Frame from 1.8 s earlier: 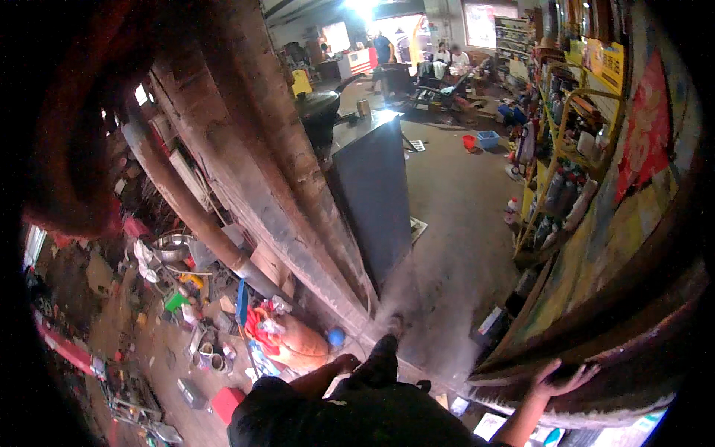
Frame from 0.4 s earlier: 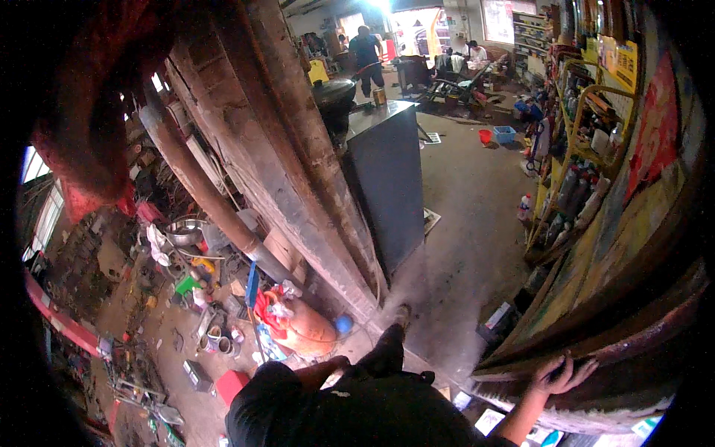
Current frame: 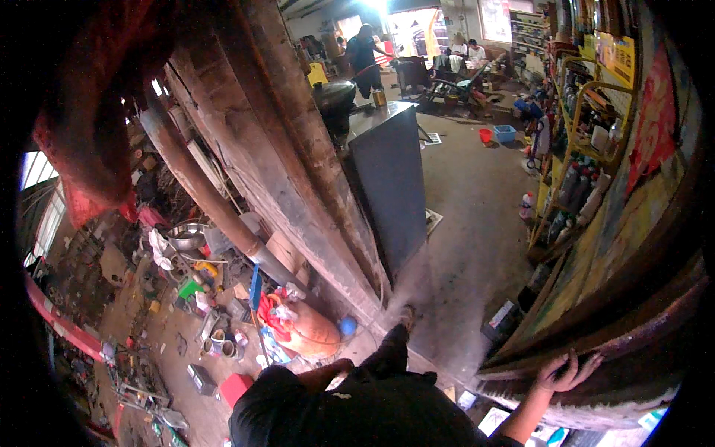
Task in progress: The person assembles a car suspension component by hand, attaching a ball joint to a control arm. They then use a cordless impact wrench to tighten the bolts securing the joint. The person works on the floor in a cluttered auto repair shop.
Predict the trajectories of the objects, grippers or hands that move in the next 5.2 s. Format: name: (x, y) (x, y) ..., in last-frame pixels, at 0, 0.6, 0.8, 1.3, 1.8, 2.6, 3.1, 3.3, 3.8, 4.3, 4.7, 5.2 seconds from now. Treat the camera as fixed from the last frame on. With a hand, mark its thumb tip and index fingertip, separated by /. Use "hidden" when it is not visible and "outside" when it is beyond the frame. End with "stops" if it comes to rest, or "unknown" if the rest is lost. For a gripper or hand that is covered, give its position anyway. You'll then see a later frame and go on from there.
right hand: (570, 356)/(576, 350) (570, 355)/(574, 350) (568, 353)/(574, 349) (567, 354)/(574, 348) (565, 352)/(572, 347) (559, 351)/(565, 346) (562, 352)/(568, 347) (560, 351)/(567, 345) (543, 362)/(550, 356) (433, 389)/(457, 377) (334, 409)/(356, 396) (308, 440)/(329, 435)

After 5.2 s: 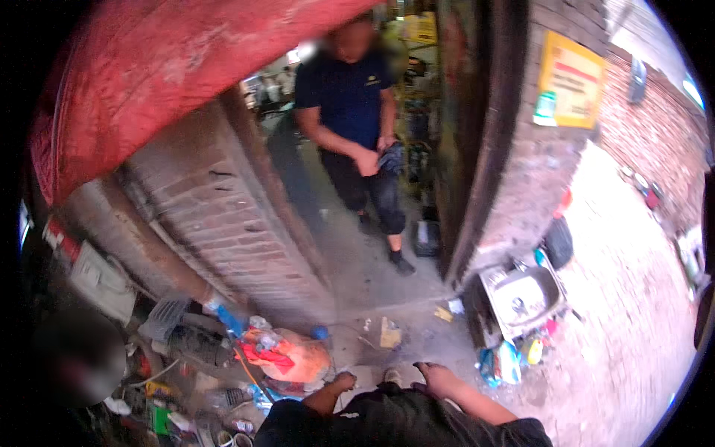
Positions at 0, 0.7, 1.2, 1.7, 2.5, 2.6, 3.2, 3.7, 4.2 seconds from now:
left hand: (358, 379)/(356, 386) (444, 408)/(442, 402) (515, 431)/(511, 427) (533, 444)/(532, 441) outside outside unknown
right hand: (412, 384)/(417, 364) outside outside outside outside outside unknown

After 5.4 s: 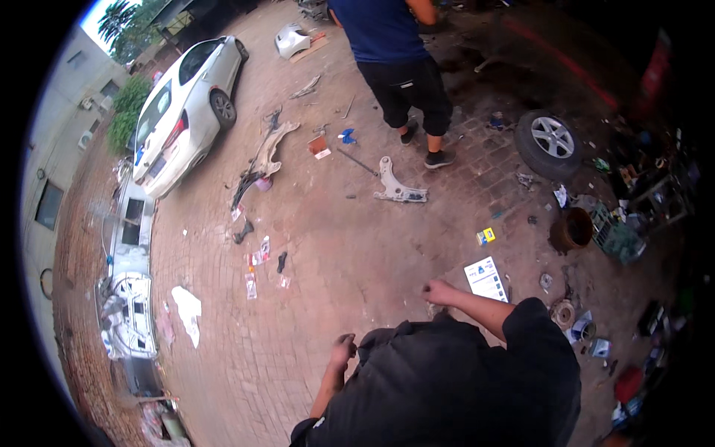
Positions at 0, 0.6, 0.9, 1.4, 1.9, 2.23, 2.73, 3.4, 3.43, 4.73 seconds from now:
left hand: (352, 338)/(355, 339) (360, 306)/(364, 305) (361, 299)/(363, 299) (342, 316)/(347, 314) (332, 302)/(335, 308) (321, 266)/(324, 273) (312, 247)/(316, 253) (264, 214)/(272, 220) (263, 216)/(271, 222) (263, 239)/(271, 242)
right hand: (422, 296)/(425, 294) (380, 301)/(383, 295) (373, 296)/(378, 291) (353, 312)/(354, 310) (344, 297)/(358, 297) (341, 258)/(353, 262) (335, 225)/(344, 228) (325, 201)/(337, 204) (326, 200)/(338, 204) (334, 166)/(342, 164)

